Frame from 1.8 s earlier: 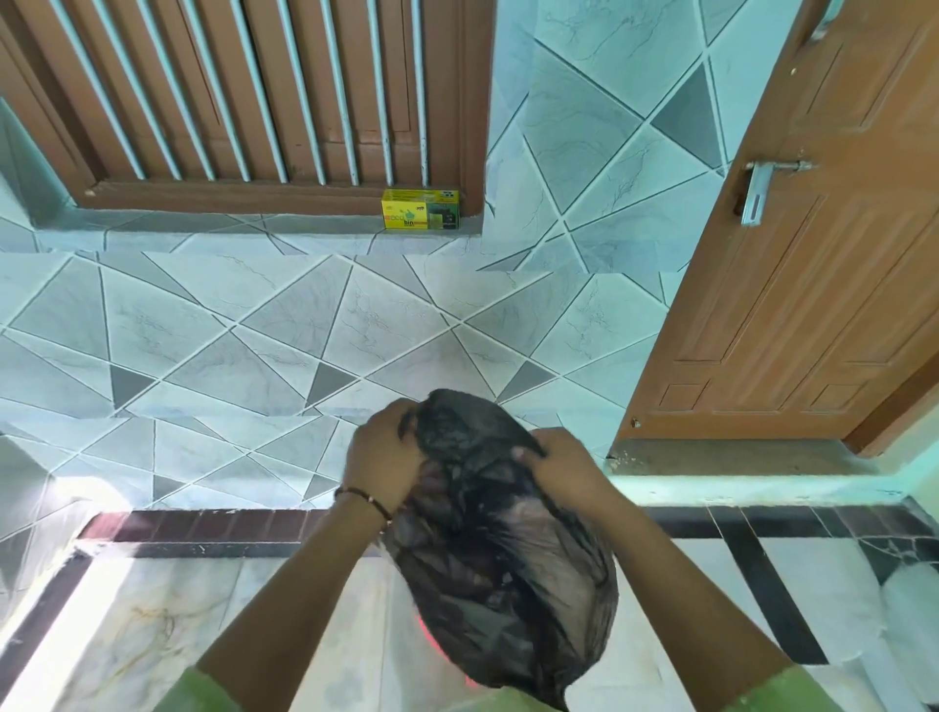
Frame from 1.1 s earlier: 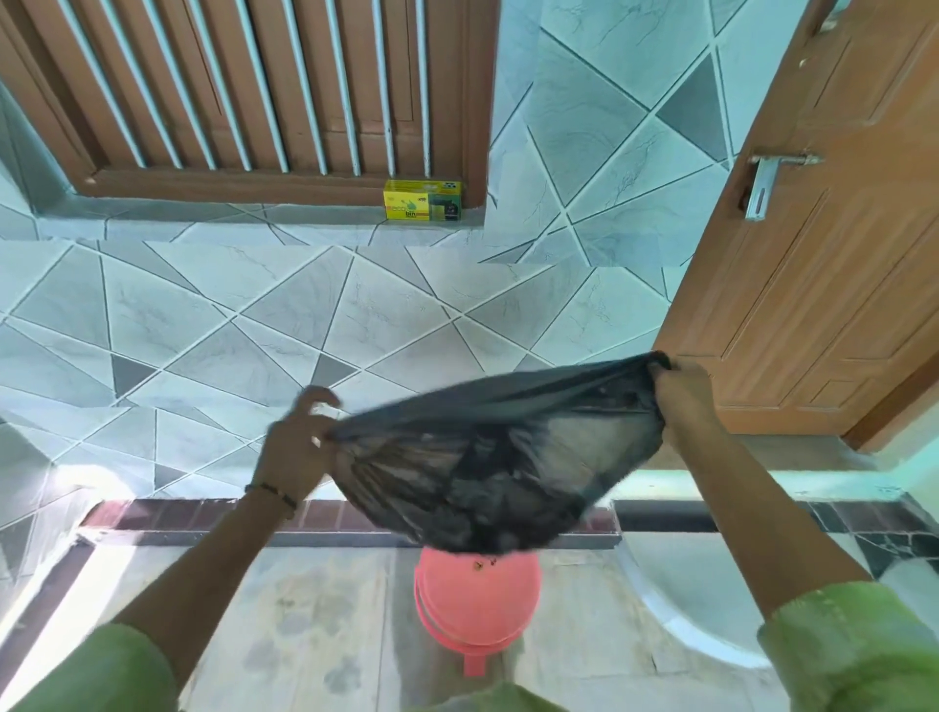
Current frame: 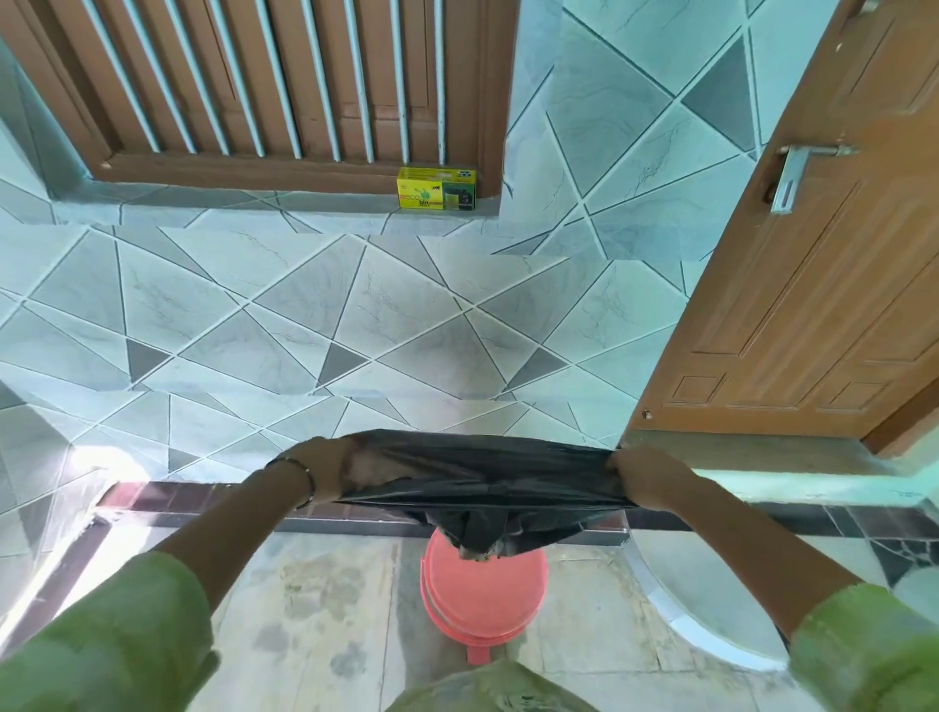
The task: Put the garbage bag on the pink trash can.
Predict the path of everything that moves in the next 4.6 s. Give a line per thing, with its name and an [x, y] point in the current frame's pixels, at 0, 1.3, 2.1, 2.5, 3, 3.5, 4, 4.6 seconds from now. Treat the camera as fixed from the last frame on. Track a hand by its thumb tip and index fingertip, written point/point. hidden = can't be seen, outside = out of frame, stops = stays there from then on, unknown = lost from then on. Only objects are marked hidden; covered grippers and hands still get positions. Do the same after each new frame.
black garbage bag: [484, 484] [471, 540] [453, 561] [467, 573] [478, 604] [476, 500] [481, 522] [440, 521]
left hand: [358, 478]/[363, 450] [328, 487]/[323, 469] [304, 531]/[327, 478] [316, 560]/[353, 514] [353, 545]/[360, 526] [378, 504]/[399, 455] [429, 556]/[447, 507] [415, 563]/[410, 524]
right hand: [621, 472]/[610, 475] [636, 508]/[627, 497] [637, 548]/[606, 539] [637, 571]/[619, 542] [638, 591]/[634, 590] [575, 520]/[568, 504] [518, 560]/[506, 531] [471, 545]/[452, 524]

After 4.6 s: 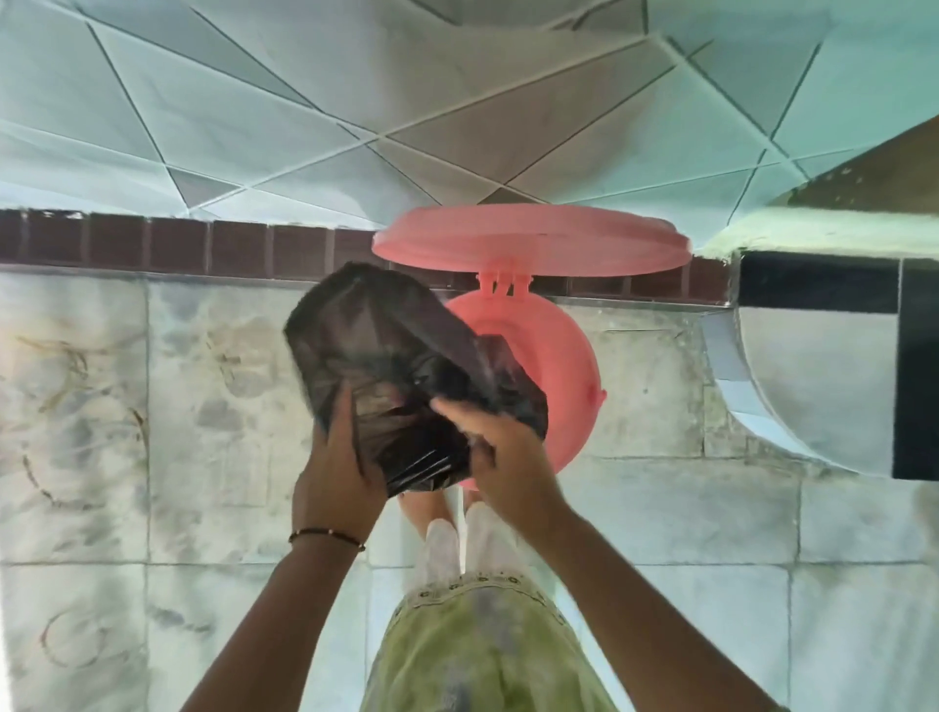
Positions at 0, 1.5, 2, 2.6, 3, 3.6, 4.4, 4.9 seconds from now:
black garbage bag: [411, 379] [477, 442] [492, 362] [470, 419] [469, 440] [489, 404] [496, 381] [492, 384]
left hand: [363, 460]/[345, 379] [331, 479]/[339, 435] [387, 325]/[384, 321] [355, 442]/[355, 409] [362, 455]/[349, 451] [384, 352]/[391, 356] [420, 283]/[446, 329] [357, 344]/[384, 360]
right hand: [478, 442]/[437, 394] [620, 497]/[624, 464] [626, 374]/[624, 353] [597, 492]/[584, 449] [592, 536]/[581, 521] [606, 369]/[597, 364] [587, 319]/[581, 349] [631, 390]/[615, 397]

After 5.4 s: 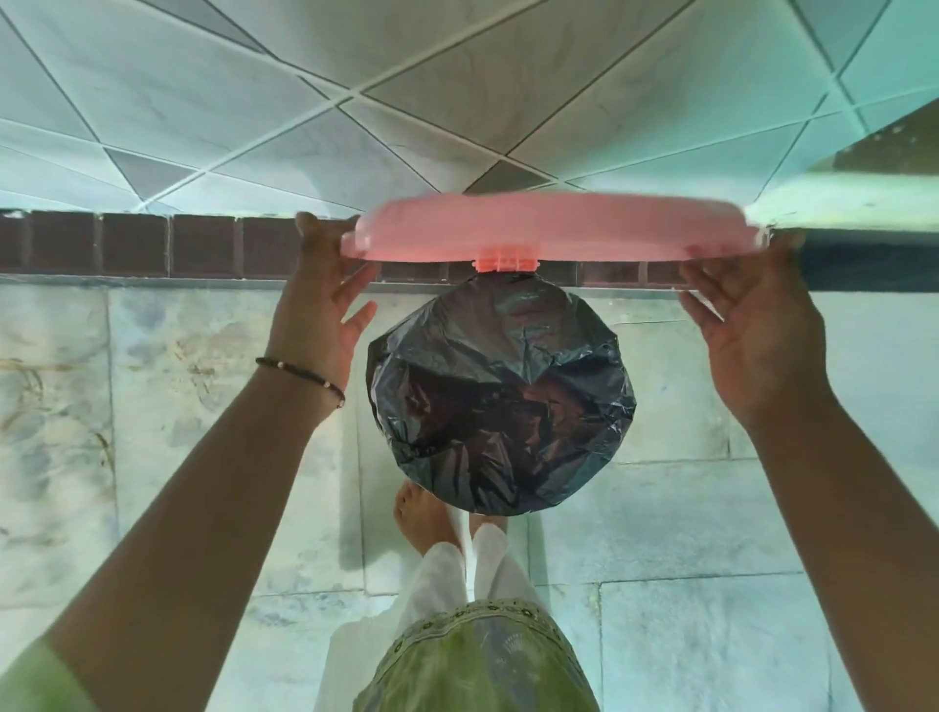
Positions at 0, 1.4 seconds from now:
pink trash can lid: [555, 228] [505, 405]
left hand: [319, 219]/[374, 224] [417, 433]/[405, 400]
right hand: [785, 223]/[712, 226] [611, 448]/[634, 397]

